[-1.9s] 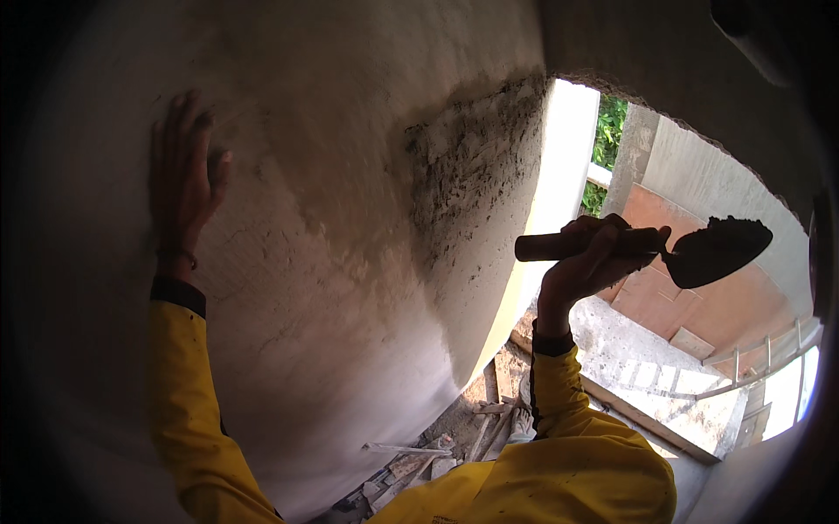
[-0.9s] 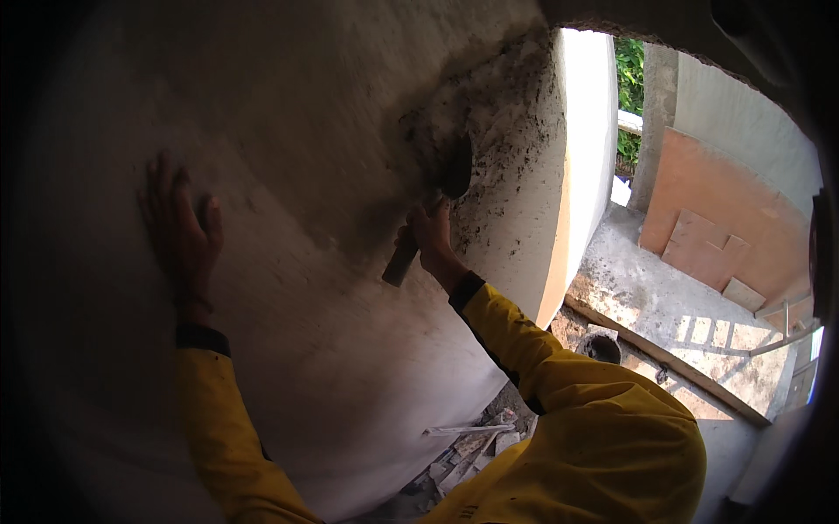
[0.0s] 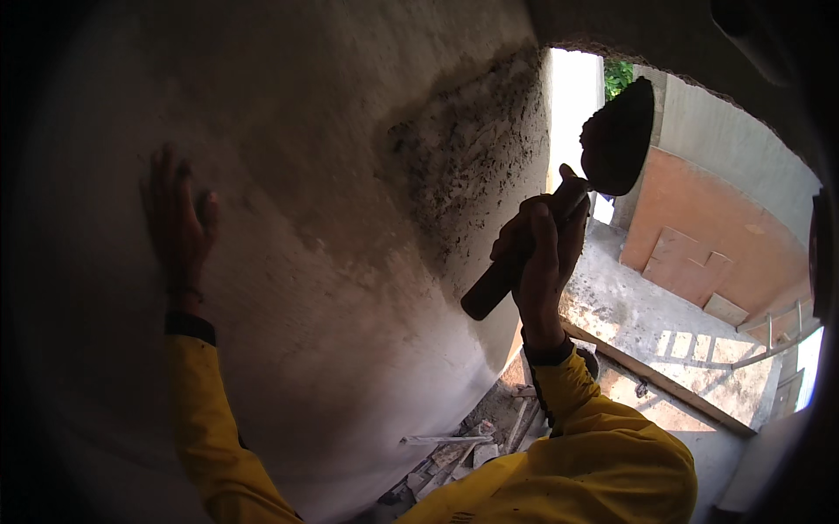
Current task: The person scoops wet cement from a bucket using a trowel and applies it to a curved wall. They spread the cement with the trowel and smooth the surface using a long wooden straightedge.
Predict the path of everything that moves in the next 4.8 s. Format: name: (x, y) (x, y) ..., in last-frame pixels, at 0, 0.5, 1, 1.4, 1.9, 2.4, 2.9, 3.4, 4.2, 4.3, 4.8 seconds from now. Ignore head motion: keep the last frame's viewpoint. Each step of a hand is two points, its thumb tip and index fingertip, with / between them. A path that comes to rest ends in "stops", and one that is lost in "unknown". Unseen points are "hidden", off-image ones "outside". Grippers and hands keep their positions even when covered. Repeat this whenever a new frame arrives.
pointed trowel with wooden handle: (581, 187) (397, 338) (463, 207) (396, 180) (363, 185) (505, 222) (437, 261) (471, 255) (466, 275) (522, 317) (592, 391)
left hand: (209, 188)/(188, 156) (201, 193)/(183, 163) (203, 190)/(184, 161) (203, 194)/(183, 167) (202, 190)/(187, 162) (202, 191)/(188, 162) (205, 187)/(190, 154) (202, 191)/(185, 159) (171, 209)/(155, 187) (165, 218)/(150, 199) (287, 256)/(276, 233)
right hand: (541, 203)/(560, 175) (398, 356)/(398, 333) (449, 231)/(457, 219) (364, 197)/(382, 187) (334, 210)/(347, 197) (499, 230)/(484, 208) (431, 288)/(440, 272) (468, 276)/(473, 271) (484, 295)/(483, 287) (528, 331)/(526, 326) (590, 395)/(593, 399)

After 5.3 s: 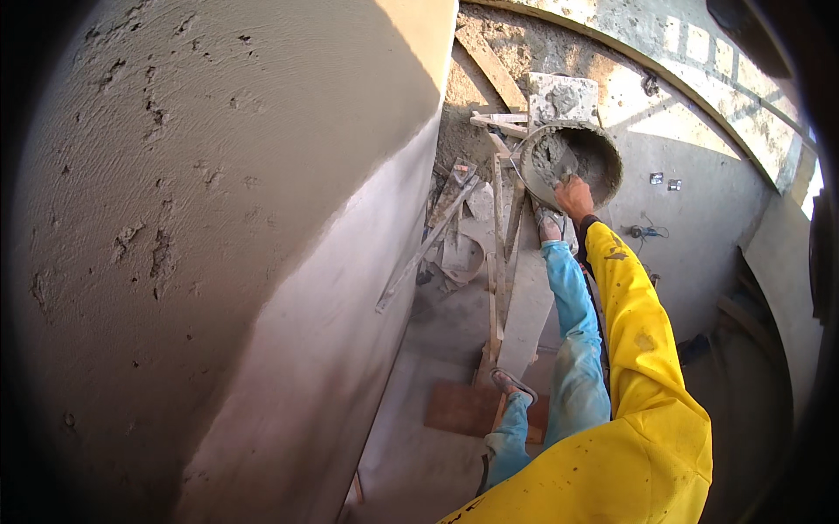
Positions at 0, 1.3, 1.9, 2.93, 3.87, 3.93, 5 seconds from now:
pointed trowel with wooden handle: (566, 176) hidden (124, 452) hidden (424, 400) (500, 333) (568, 195)

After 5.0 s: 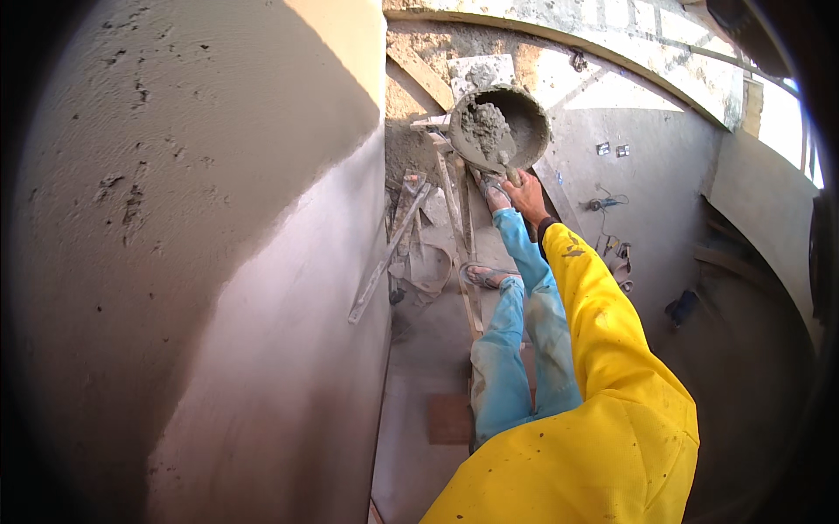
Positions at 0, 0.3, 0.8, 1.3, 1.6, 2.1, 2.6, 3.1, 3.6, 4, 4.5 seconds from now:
pointed trowel with wooden handle: (505, 161) (527, 187) hidden (319, 437) (521, 202) (513, 149) (510, 164) (623, 170) hidden hidden hidden
right hand: (497, 181)/(510, 167) (524, 204)/(525, 200) unknown

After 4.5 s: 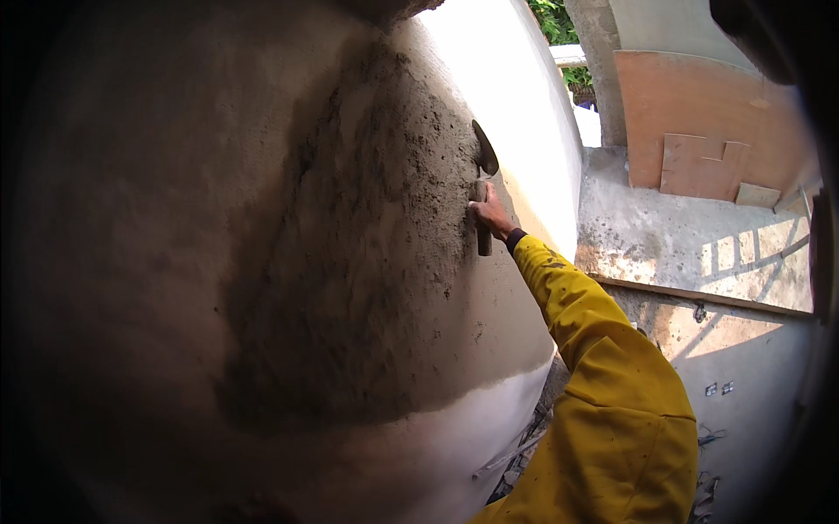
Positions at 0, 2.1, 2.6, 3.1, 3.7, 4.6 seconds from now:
pointed trowel with wooden handle: (482, 179) (626, 376) (617, 389) (632, 343) (672, 153) (462, 122)
right hand: (472, 202)/(486, 181) (621, 385)/(628, 384) (615, 405)/(620, 402) (627, 367)/(628, 358) (601, 140)/(647, 129) (435, 148)/(439, 137)

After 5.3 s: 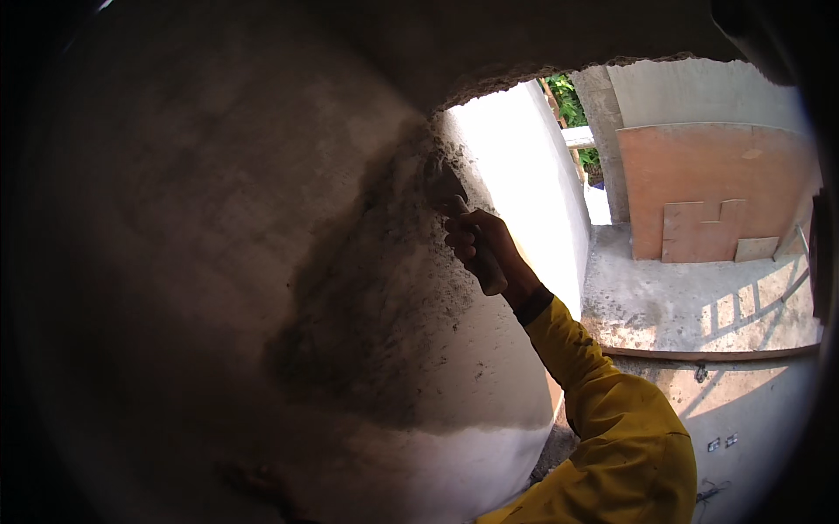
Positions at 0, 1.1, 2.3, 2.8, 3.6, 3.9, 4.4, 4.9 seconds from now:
pointed trowel with wooden handle: (460, 216) (494, 202) (694, 169) (487, 424) (575, 429) (606, 428) (649, 423) (697, 473)
left hand: (262, 471)/(235, 463) (255, 469)/(218, 465) (257, 471)/(230, 465) (255, 467)/(227, 459) outside outside outside outside
right hand: (462, 212)/(452, 202) (472, 208)/(477, 204) (646, 207)/(652, 183) (495, 443)/(478, 428) (654, 471)/(655, 472) (643, 480)/(645, 480) (628, 473)/(634, 470) (675, 504)/(679, 500)

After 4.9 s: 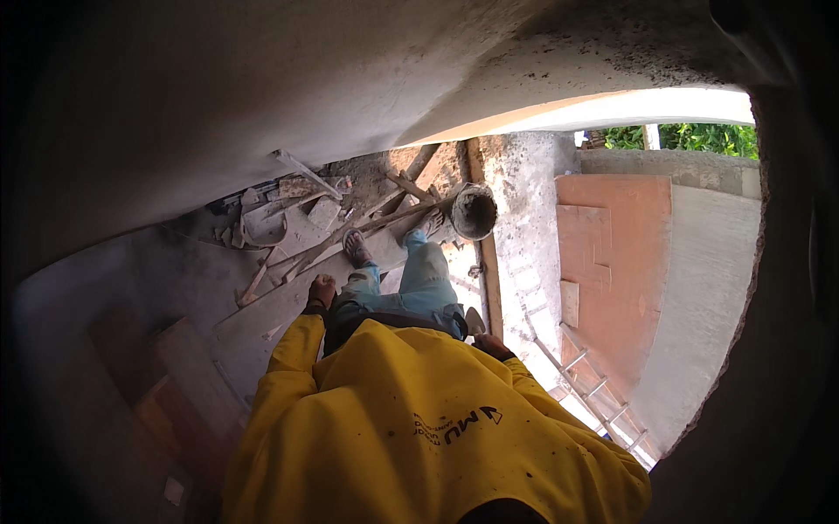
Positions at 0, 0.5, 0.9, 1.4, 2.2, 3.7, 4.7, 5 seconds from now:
pointed trowel with wooden handle: (477, 330) (480, 234) (472, 227) (472, 227) (472, 227) hidden hidden hidden
long wooden straightedge: (308, 173) (308, 173) (305, 173) (315, 196) (287, 259) outside outside outside
left hand: (332, 277)/(328, 279) (280, 215)/(270, 218) (264, 160)/(247, 168) (314, 202)/(304, 194) (140, 404)/(151, 404) (173, 76)/(157, 53) unknown
right hand: (473, 337)/(475, 337) (483, 254)/(488, 250) (456, 251)/(467, 246) (449, 257)/(456, 252) (361, 207)/(330, 205) (674, 8)/(656, 17) unknown

